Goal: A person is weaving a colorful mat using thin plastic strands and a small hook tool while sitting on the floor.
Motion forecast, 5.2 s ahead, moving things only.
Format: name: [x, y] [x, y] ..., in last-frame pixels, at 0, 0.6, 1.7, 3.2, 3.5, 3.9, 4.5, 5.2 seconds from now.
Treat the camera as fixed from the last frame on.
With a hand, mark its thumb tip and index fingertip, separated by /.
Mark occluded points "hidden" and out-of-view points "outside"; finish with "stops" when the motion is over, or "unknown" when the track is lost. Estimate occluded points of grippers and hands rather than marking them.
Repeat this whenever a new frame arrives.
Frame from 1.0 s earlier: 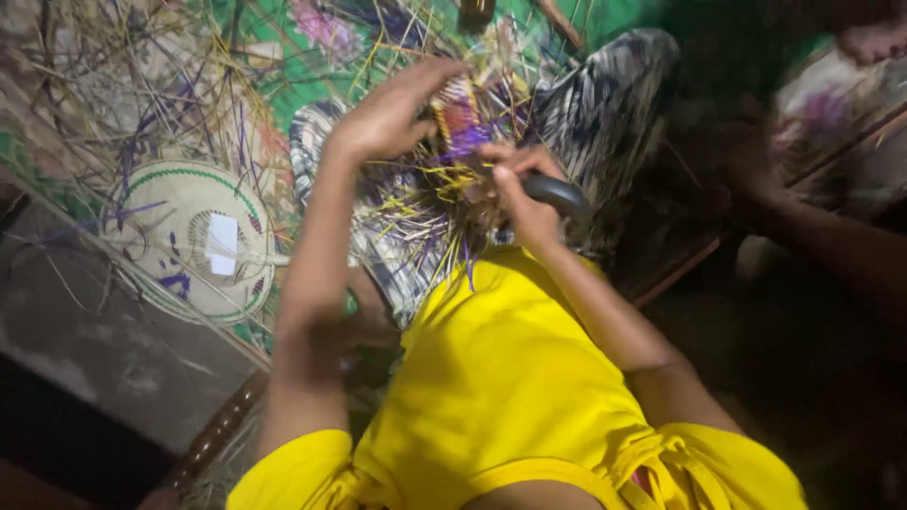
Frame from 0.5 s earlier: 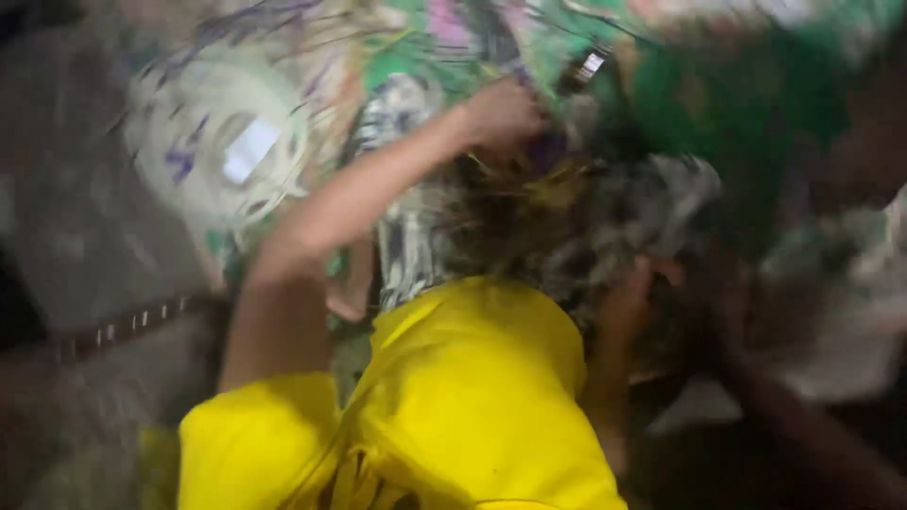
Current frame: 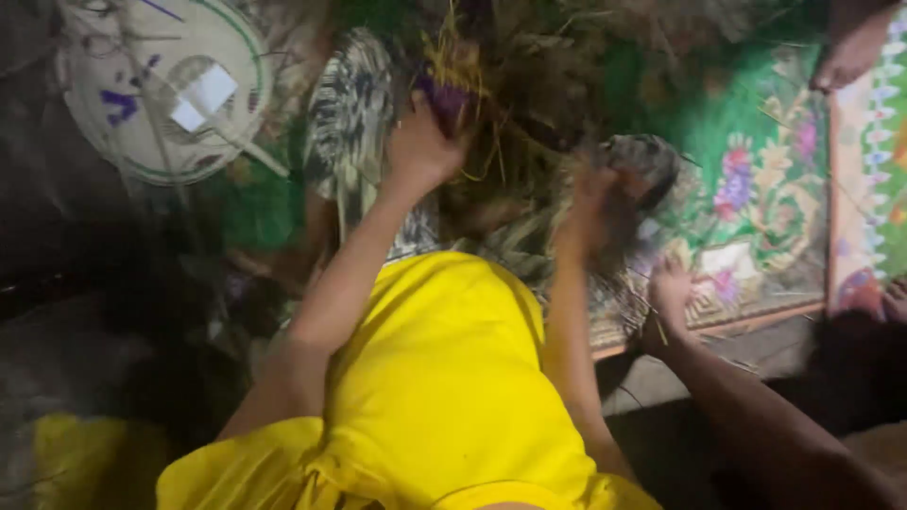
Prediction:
purple and yellow woven piece with loose strands: [448, 99] [520, 150] [523, 173] [537, 176] stops
hook tool with curved black handle: [618, 220] [609, 225] [586, 239] [596, 254] [582, 253] [569, 263] stops
left hand: [468, 130]/[418, 104] [486, 150]/[465, 135] [493, 172]/[489, 175] [520, 186]/[516, 186] [517, 188]/[515, 186] [525, 193]/[521, 194] [521, 191]/[512, 190] [517, 186]/[512, 194]
right hand: [596, 179]/[624, 172] [601, 173]/[604, 171] [536, 203]/[542, 205] [561, 211]/[567, 214] [548, 210]/[555, 212] [548, 214]/[550, 219] [543, 214]/[547, 217] [540, 212]/[545, 216]

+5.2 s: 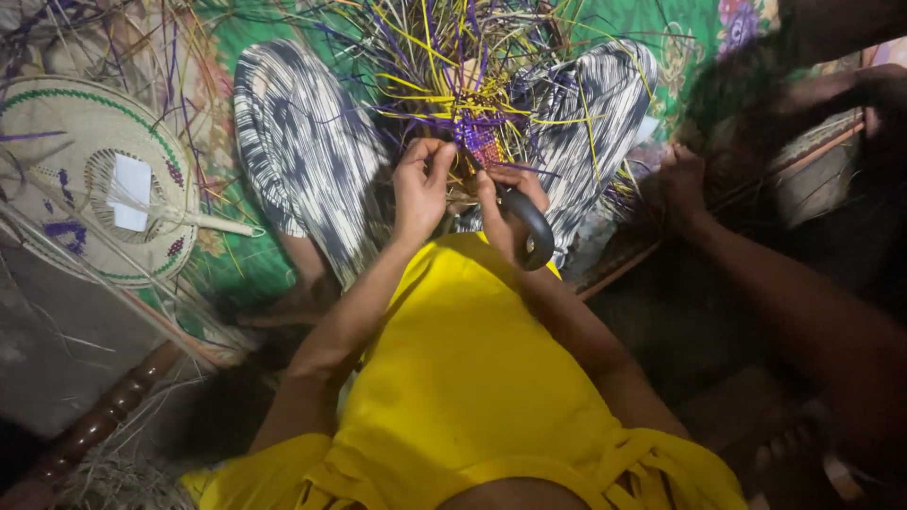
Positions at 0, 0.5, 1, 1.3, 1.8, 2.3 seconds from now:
hook tool with curved black handle: [526, 214] [516, 220] [540, 210] [537, 215] stops
left hand: [452, 148]/[452, 157] [453, 146]/[449, 152] [436, 147]/[432, 166] [450, 151]/[439, 150] [459, 165]/[455, 152] [456, 153]/[458, 156]

